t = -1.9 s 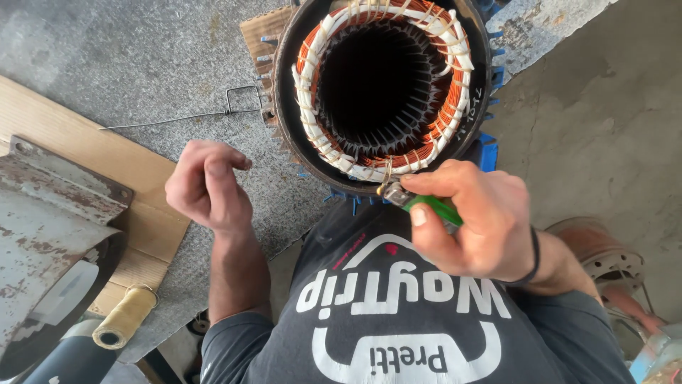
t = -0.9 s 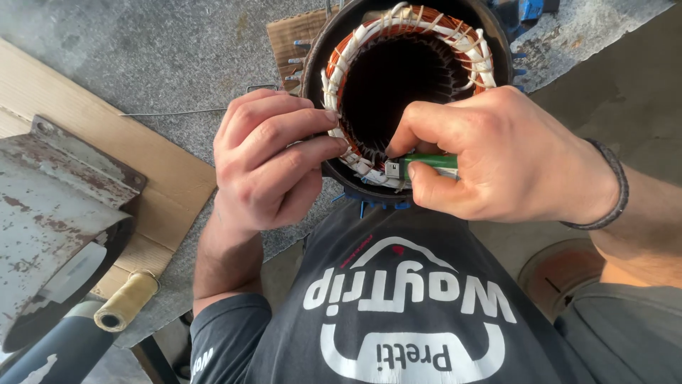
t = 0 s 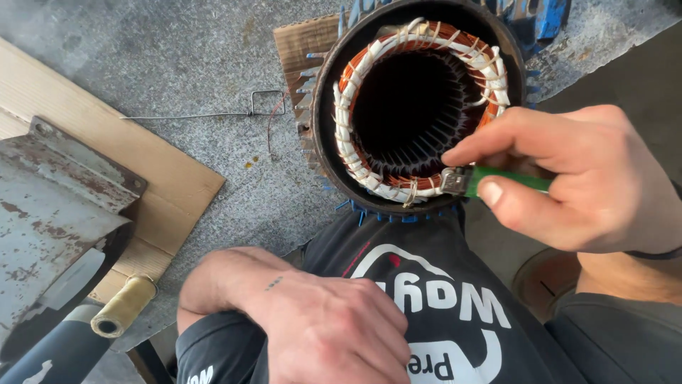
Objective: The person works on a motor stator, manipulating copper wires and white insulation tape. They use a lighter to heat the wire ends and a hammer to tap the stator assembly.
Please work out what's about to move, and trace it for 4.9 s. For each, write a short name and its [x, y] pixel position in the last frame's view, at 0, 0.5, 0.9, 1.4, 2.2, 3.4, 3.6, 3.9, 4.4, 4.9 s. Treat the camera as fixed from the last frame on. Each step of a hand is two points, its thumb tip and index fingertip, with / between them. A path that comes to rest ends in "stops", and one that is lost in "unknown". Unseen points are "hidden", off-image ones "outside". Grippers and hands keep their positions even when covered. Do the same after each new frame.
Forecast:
blue motor stator with copper windings: [420, 111] [420, 111] [398, 106] [396, 117] [396, 102] [446, 77] stops
green lighter: [497, 182] [504, 176] [497, 175] [494, 198] [488, 178] [485, 138] [476, 132] [490, 121] [477, 123] [475, 125]
left hand: outside/[344, 367] [377, 250]/[370, 179] [376, 231]/[370, 166] [376, 211]/[378, 196] [371, 191]/[384, 182] [350, 207]/[324, 206] [358, 198]/[332, 207] [381, 159]/[395, 131] [400, 135]/[411, 134] [356, 140]/[367, 133]
right hand: [494, 189]/[470, 159] [512, 176]/[492, 148] [505, 173]/[485, 148] [496, 196]/[481, 169] [481, 175]/[473, 143] [474, 143]/[466, 119] [470, 133]/[459, 107] [487, 119]/[470, 99] [474, 129]/[457, 106] [472, 128]/[450, 111]

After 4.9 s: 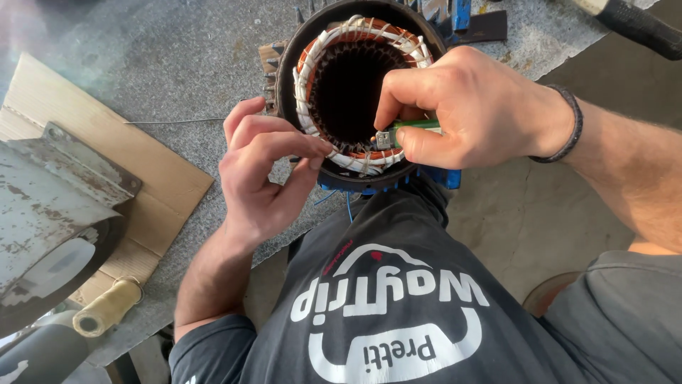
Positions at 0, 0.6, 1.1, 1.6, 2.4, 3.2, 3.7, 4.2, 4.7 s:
green lighter: [413, 132] [415, 134] [408, 132] [406, 131] [404, 131] [425, 129] [408, 141] [402, 153] [401, 150]
left hand: [310, 157]/[314, 148] [288, 166]/[286, 170] [313, 168]/[299, 167] [313, 169]/[303, 169] [280, 188]/[305, 179] outside/[319, 356] [132, 288]/[258, 219] [317, 219]/[298, 142] [340, 224]/[337, 133]
right hand: [411, 134]/[390, 121] [409, 135]/[394, 119] [405, 134]/[388, 120] [405, 132]/[386, 119] [403, 132]/[384, 122] [411, 156]/[372, 109] [408, 168]/[361, 134] [402, 181]/[347, 143] [404, 174]/[349, 141]

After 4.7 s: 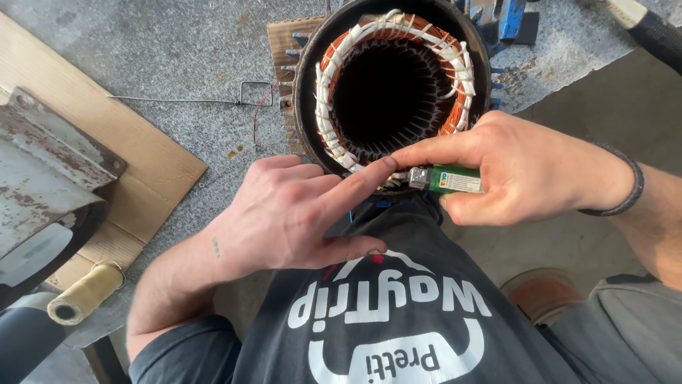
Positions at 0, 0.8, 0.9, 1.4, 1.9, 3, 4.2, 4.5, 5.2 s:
blue motor stator with copper windings: [393, 96] [393, 96] [393, 96] [364, 103] [339, 121] [378, 174] [324, 119] [327, 116] [316, 34]
green lighter: [447, 179] [433, 170] [430, 169] [463, 196] [515, 179] hidden hidden hidden hidden
left hand: [379, 249]/[391, 157] [373, 198]/[376, 145] [371, 216]/[370, 160] [352, 197]/[356, 158] [348, 217]/[349, 190] [364, 267]/[370, 253] [316, 244]/[315, 195] [317, 227]/[316, 195] [299, 112]/[306, 28]
right hand: [447, 205]/[390, 160] [440, 191]/[376, 147] [438, 189]/[375, 145] [458, 209]/[407, 155] [495, 198]/[489, 140] [460, 128]/[470, 117] [363, 243]/[362, 217] [365, 237]/[365, 214] [407, 113]/[422, 2]

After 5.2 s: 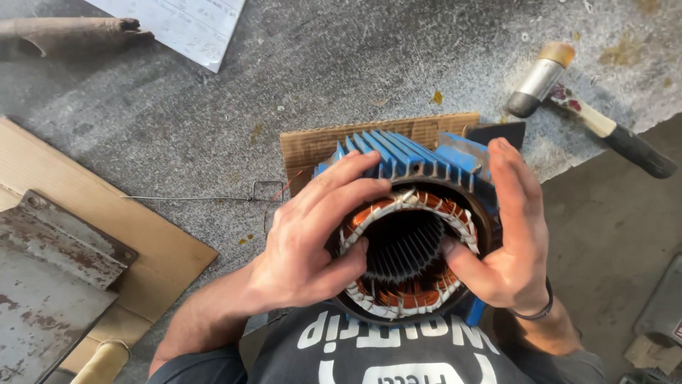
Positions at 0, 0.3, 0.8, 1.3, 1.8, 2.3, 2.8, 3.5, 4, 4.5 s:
blue motor stator with copper windings: [408, 235] [406, 247] [397, 266] [404, 284] [432, 296] [437, 257] [439, 253] [431, 215] [429, 213] [415, 181]
left hand: [354, 245]/[378, 184] [356, 251]/[366, 179] [390, 362]/[375, 313] [376, 381]/[384, 335] [381, 367]/[363, 343] [394, 286]/[420, 210] [390, 268]/[414, 193] [381, 198]/[418, 99] [375, 187]/[408, 96] [399, 157]/[411, 84]
right hand: [454, 240]/[491, 161] [458, 238]/[491, 156] [438, 358]/[419, 310] outside/[427, 340] [475, 343]/[482, 318] [457, 289]/[462, 224] [455, 309]/[465, 215] [474, 192]/[538, 102] [477, 191]/[529, 101] [428, 148]/[431, 84]

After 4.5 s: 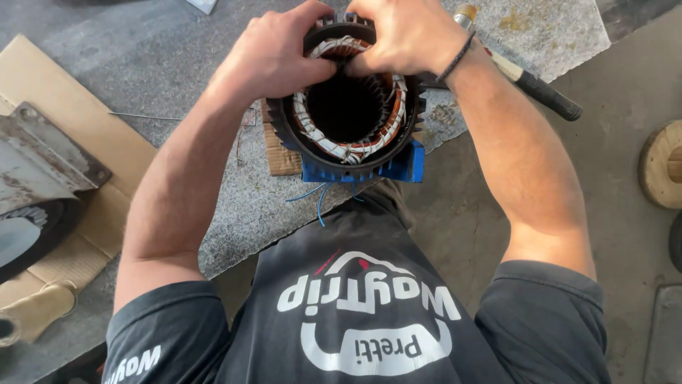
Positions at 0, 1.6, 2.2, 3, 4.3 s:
blue motor stator with copper windings: [347, 98] [287, 57] [316, 108] [321, 140] [283, 140]
flat dark strip: [442, 78] [442, 78] [442, 78] [443, 28] hidden
soft-faced hammer with black grip: [509, 70] [509, 70] [498, 97] [539, 110] [539, 110]
right hand: [354, 70]/[349, 23] [446, 164]/[449, 152] [435, 105]/[439, 83] [486, 23]/[486, 20] [243, 122]/[239, 106]

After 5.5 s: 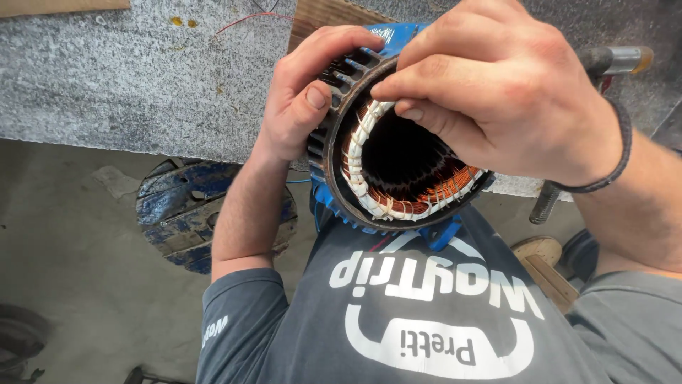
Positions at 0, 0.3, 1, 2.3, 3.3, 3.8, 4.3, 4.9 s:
blue motor stator with copper windings: [407, 144] [416, 144] [427, 149] [432, 137] [425, 144] [427, 144] [438, 143] [457, 138]
left hand: [322, 97]/[368, 47] [320, 99]/[367, 44] [355, 110]/[384, 48] [352, 94]/[374, 52] [341, 98]/[370, 57] [337, 103]/[366, 57] [337, 102]/[368, 46] [349, 88]/[379, 31]
right hand: [402, 108]/[397, 92] [409, 112]/[390, 76] [435, 105]/[425, 78] [585, 105]/[524, 165] [519, 146]/[561, 158] [534, 163]/[561, 184] [565, 184]/[560, 216] [536, 207]/[557, 242]

